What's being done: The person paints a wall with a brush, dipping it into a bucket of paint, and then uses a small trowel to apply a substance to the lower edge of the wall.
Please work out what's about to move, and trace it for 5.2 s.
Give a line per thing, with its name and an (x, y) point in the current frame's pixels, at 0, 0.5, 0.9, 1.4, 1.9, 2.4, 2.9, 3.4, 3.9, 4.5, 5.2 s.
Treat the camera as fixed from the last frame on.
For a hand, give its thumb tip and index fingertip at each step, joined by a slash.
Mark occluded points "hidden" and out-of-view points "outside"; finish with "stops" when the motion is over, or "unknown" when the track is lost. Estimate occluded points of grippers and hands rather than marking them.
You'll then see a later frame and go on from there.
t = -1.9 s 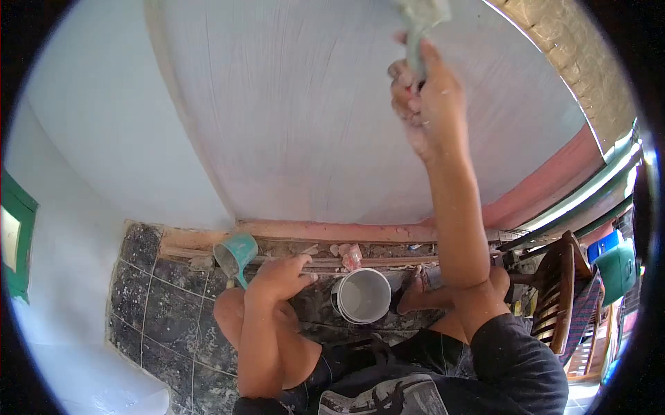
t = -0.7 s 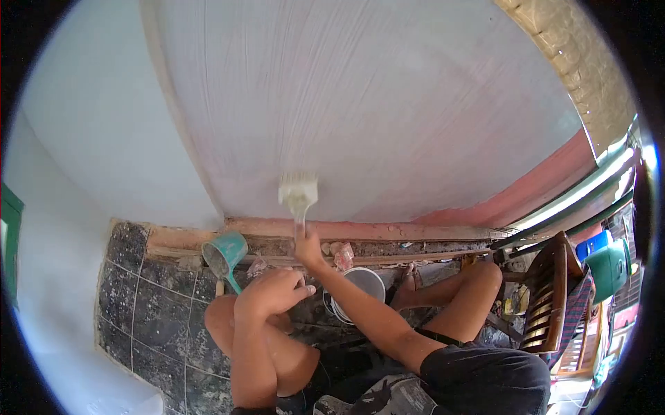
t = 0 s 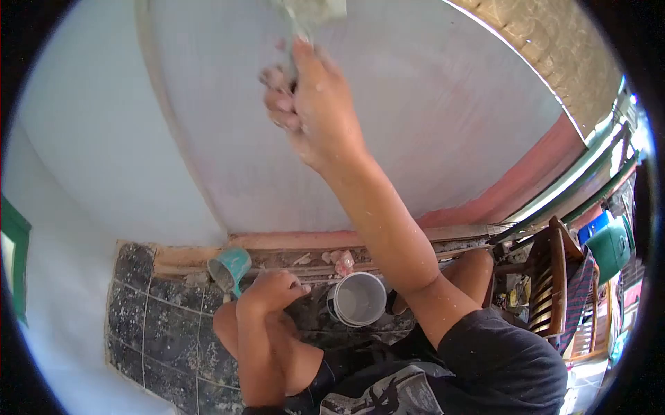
wide paint brush with pale handle: (304, 16) (290, 234) (387, 272) (367, 288) (361, 289) (358, 291) (378, 299) (383, 311) (381, 310) (381, 302) (387, 298)
left hand: (308, 289)/(293, 292) (301, 285)/(289, 290) (327, 258)/(326, 254) (298, 249)/(289, 243) (312, 256)/(301, 249) (304, 256)/(293, 248) (304, 260)/(292, 251) (314, 266)/(304, 255) (496, 381)/(498, 377) (529, 331)/(531, 330) (338, 237)/(333, 238)
right hand: (295, 53)/(280, 64) (307, 246)/(306, 247) (403, 271)/(403, 263) (383, 285)/(381, 284) (376, 288)/(375, 286) (374, 288)/(373, 286) (404, 304)/(398, 302) (402, 318)/(398, 325) (399, 318)/(400, 316) (400, 308)/(406, 306) (405, 304)/(411, 300)

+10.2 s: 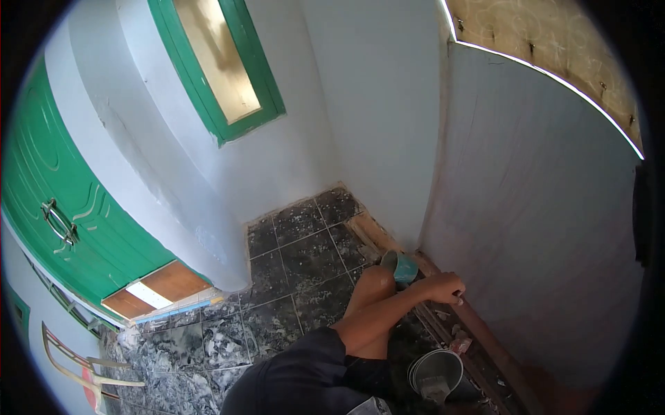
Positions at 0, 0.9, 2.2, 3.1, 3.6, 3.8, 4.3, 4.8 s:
left hand: (458, 303)/(453, 296) (453, 306)/(454, 300) (454, 306)/(454, 300) (454, 307)/(454, 300) (454, 305)/(454, 298) (455, 305)/(455, 299) (486, 345)/(496, 362) (482, 404)/outside
right hand: (441, 393)/(446, 395) (439, 408)/(444, 412) (439, 408)/(445, 412) (438, 409)/(443, 411) (438, 408)/(442, 411) (437, 409)/(442, 412) (438, 410)/(442, 411) (445, 405)/(452, 405)

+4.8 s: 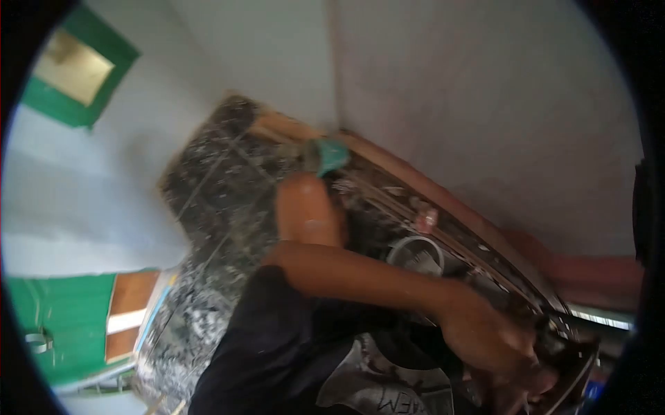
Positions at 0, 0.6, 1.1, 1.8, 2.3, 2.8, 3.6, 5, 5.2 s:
wide paint brush with pale handle: (422, 281) (422, 279) (418, 275) (421, 275) (424, 280) (420, 277) (418, 279) (380, 162) (383, 161)
left hand: (512, 394)/(501, 402) (375, 61)/(396, 58) (472, 133)/(502, 270) (413, 148)/(489, 236) (460, 119)/(479, 144) (445, 185)/(471, 257) (382, 68)/(390, 73) (488, 141)/(486, 161) (483, 140)/(482, 159)
right hand: (441, 299)/(447, 295) (421, 303)/(421, 303) (409, 296)/(412, 299) (419, 293)/(415, 300) (418, 291)/(413, 300) (416, 295)/(415, 298) (420, 298)/(424, 295) (374, 170)/(369, 173) (376, 167)/(372, 172)

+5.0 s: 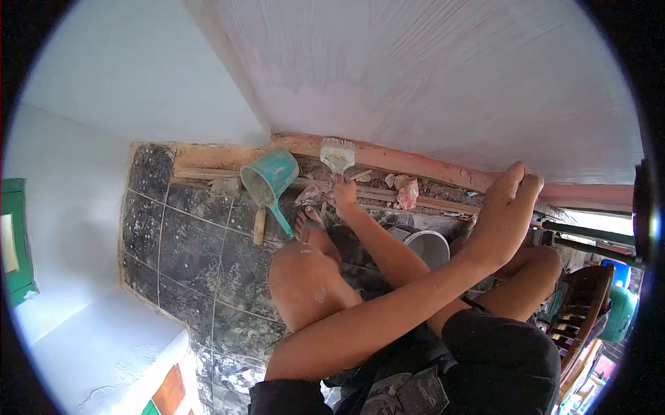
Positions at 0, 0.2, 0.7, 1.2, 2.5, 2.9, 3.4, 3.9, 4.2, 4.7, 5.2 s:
wide paint brush with pale handle: (338, 160) (341, 156) (370, 138) (340, 159) (355, 145) (420, 115) (352, 163) (475, 124) (375, 141) (373, 143) (401, 122)
left hand: (534, 174)/(528, 198) (526, 171)/(522, 196) (546, 222)/(534, 232) (545, 215)/(532, 226) (552, 228)/(540, 237) (560, 239)/(547, 245) (554, 232)/(541, 240) (560, 236)/(549, 240) (554, 234)/(543, 240) (549, 220)/(537, 228) (565, 279)/(547, 282)
right hand: (335, 173)/(331, 178) (336, 168)/(333, 174) (370, 170)/(359, 172) (333, 165)/(328, 169) (363, 148)/(355, 159) (402, 157)/(389, 166) (359, 165)/(353, 173) (445, 166)/(425, 169) (370, 159)/(363, 164) (379, 154)/(372, 161) (398, 149)/(380, 158)

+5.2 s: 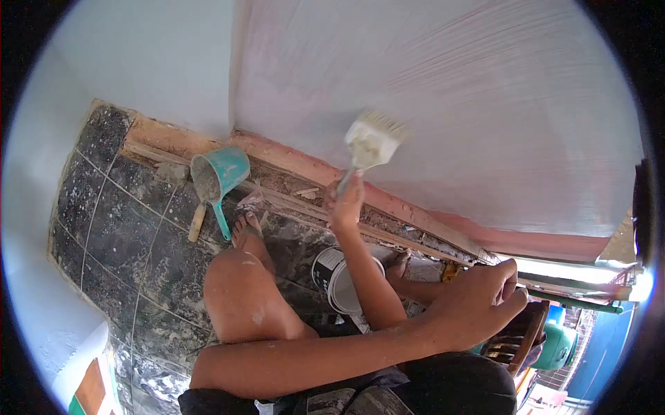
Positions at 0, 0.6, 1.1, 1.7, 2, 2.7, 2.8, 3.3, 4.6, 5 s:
wide paint brush with pale handle: (370, 146) (305, 180) (315, 169) (328, 169) (322, 175) (338, 177) (333, 180) (391, 162) (352, 135) (332, 122)
left hand: (519, 293)/(501, 297) (519, 274)/(504, 279) (520, 272)/(501, 278) (522, 277)/(504, 281) (519, 283)/(502, 288) (524, 278)/(506, 282) (528, 279)/(511, 283) (525, 298)/(508, 300) stops
right hand: (361, 170)/(341, 175) (311, 182)/(300, 189) (315, 178)/(306, 182) (324, 185)/(314, 191) (326, 183)/(318, 189) (337, 188)/(329, 194) (335, 193)/(328, 199) (395, 189)/(377, 196) (351, 166)/(332, 177) (313, 150)/(302, 152)

